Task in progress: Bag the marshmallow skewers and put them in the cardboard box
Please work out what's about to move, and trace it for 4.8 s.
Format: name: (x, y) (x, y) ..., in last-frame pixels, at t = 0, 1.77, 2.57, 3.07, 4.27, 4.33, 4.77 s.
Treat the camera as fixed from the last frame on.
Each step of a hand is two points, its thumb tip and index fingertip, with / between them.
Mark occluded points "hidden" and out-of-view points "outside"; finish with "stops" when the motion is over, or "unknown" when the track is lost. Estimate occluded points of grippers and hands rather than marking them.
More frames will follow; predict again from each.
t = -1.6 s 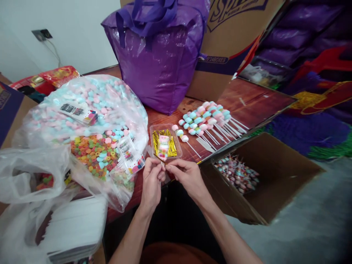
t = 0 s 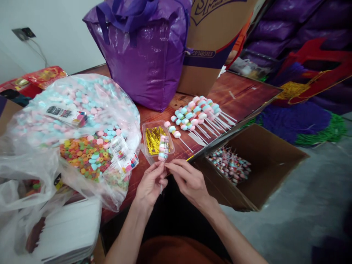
pastel marshmallow skewer: (173, 130) (173, 130) (173, 130) (173, 130) (173, 130) (174, 130) (192, 146)
clear printed candy bag: hidden (121, 147) (171, 166) (172, 168) (165, 158) (163, 157) (159, 155)
left hand: (168, 164)/(163, 164) (131, 156)/(130, 158) (170, 162)/(167, 161) (172, 163)/(174, 162) (150, 150)/(147, 152) (150, 150)/(147, 153) (144, 150)/(144, 153)
right hand: (175, 169)/(166, 169) (168, 175)/(167, 170) (182, 165)/(184, 175) (190, 164)/(189, 173) (182, 140)/(183, 144) (182, 140)/(182, 142) (206, 161)/(203, 162)

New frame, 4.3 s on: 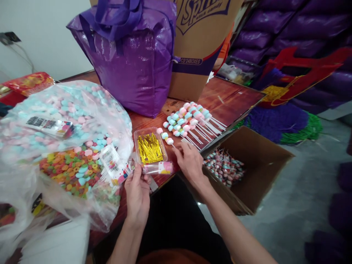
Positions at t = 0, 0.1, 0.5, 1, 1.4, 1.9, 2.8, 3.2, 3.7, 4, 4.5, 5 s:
pastel marshmallow skewer: (166, 136) (166, 137) (184, 156) (180, 183) (170, 185) (167, 181) (161, 181) (155, 178) (150, 177) (147, 173) (140, 170) (125, 170)
clear printed candy bag: (157, 169) (155, 168) (151, 165) (152, 172) (149, 175) (149, 173) (148, 168) (148, 168) (146, 169) (146, 169) (143, 170) (128, 169)
left hand: (141, 162)/(138, 163) (140, 161)/(138, 163) (135, 161)/(135, 164) (135, 161)/(137, 161) (134, 166)/(138, 164) unknown
right hand: (174, 148)/(175, 152) (174, 147)/(174, 149) (198, 170)/(196, 171) (203, 195)/(198, 197) (190, 194)/(186, 198) (186, 190)/(183, 195) (176, 194)/(177, 207) (170, 192)/(170, 203) (166, 192)/(165, 204) (163, 188)/(163, 199) (158, 192)/(159, 204) (143, 181)/(145, 194)

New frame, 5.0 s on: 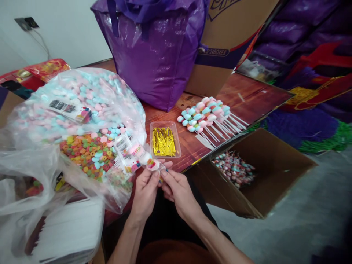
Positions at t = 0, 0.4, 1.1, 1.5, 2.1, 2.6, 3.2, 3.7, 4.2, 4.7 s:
pastel marshmallow skewer: (145, 158) (138, 155) (147, 147) (147, 148) (147, 146) (161, 149) (176, 155) (172, 152) (179, 156) (167, 159)
clear printed candy bag: (145, 158) (138, 155) (147, 147) (147, 148) (147, 146) (161, 149) (176, 155) (172, 152) (179, 156) (167, 159)
gold twist tie: hidden hidden hidden hidden (164, 146) (162, 164) (172, 172) (168, 167) (178, 174) (179, 179)
left hand: (159, 170)/(163, 164) (146, 165)/(150, 166) (150, 160)/(149, 162) (149, 161)/(145, 162) (151, 159)/(147, 160) (162, 162)/(158, 167) (171, 167)/(170, 170) (173, 170)/(169, 169) (168, 164)/(178, 166) (182, 176)/(188, 181)
right hand: (161, 171)/(160, 184) (167, 148)/(166, 152) (173, 143)/(172, 142) (170, 145)/(167, 145) (166, 149)/(163, 150) (166, 166)/(164, 169) (174, 169)/(176, 174) (180, 175)/(167, 171) (182, 171)/(181, 179) (186, 182)/(180, 187)

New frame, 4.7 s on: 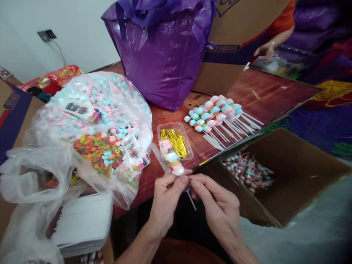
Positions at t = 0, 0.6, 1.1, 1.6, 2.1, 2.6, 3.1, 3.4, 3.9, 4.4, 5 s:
pastel marshmallow skewer: hidden hidden hidden hidden hidden hidden (230, 110) (222, 117) (201, 157) (195, 167) (185, 168)
clear printed candy bag: hidden (130, 144) (131, 145) (176, 173) (176, 172) (183, 161) (175, 150) (171, 146) (169, 151) (169, 157) (167, 158)
left hand: (187, 175)/(193, 181) (137, 154)/(138, 156) (140, 153)/(142, 156) (167, 173)/(177, 185) (180, 166)/(177, 167) (178, 152)/(174, 153) (167, 140)/(164, 145) (159, 140)/(158, 145) (158, 143)/(156, 147) (157, 146)/(158, 151) (155, 149)/(158, 153)
right hand: (191, 181)/(185, 186) (242, 174)/(237, 171) (166, 177)/(163, 176) (177, 171)/(177, 176) (200, 168)/(202, 186) (204, 157)/(203, 175) (236, 115)/(236, 117) (239, 131)/(232, 135) (229, 177)/(223, 178) (223, 183)/(217, 187) (208, 182)/(205, 191)

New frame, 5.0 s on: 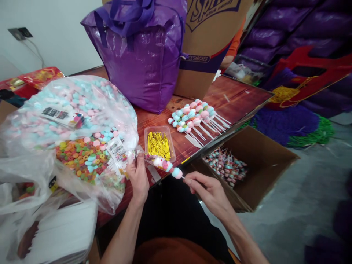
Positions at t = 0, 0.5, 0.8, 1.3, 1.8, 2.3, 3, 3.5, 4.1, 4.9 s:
pastel marshmallow skewer: (167, 166) (165, 168) (163, 168) (163, 168) (159, 170) (158, 167) (157, 159) (152, 155) (129, 159) (138, 151)
clear printed candy bag: (151, 159) (149, 160) (148, 158) (149, 156) (148, 158) (151, 160) (156, 158) (152, 155) (129, 159) (138, 151)
left hand: (139, 151)/(142, 154) (139, 152)/(143, 155) (148, 155)/(152, 156) (151, 155)/(156, 157) (145, 153)/(152, 157) (151, 157)/(157, 159) (161, 163)/(166, 164) (161, 167)/(167, 165) (141, 168)/(144, 166) (142, 163)/(141, 166)
right hand: (186, 178)/(185, 186) (184, 179)/(183, 188) (180, 180)/(179, 190) (176, 182)/(174, 191) (174, 182)/(174, 192) (172, 181)/(170, 189) (168, 180)/(168, 191) (164, 181)/(166, 193) (148, 175)/(151, 190) (164, 146)/(161, 146)

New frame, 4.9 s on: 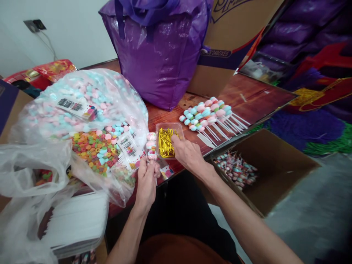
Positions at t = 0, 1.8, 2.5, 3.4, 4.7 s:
pastel marshmallow skewer: (151, 147) (186, 154) (189, 148) (220, 161) hidden
clear printed candy bag: (151, 147) (186, 154) (189, 148) (220, 161) hidden
clear printed candy bag: (163, 169) (163, 169) (163, 169) (163, 169) (180, 169)
gold twist tie: hidden (180, 169) (192, 167) (234, 180) hidden
right hand: (176, 144)/(173, 144) (181, 167)/(185, 173) (193, 168)/(185, 167) (238, 186)/(228, 186) (183, 177)/(181, 172)

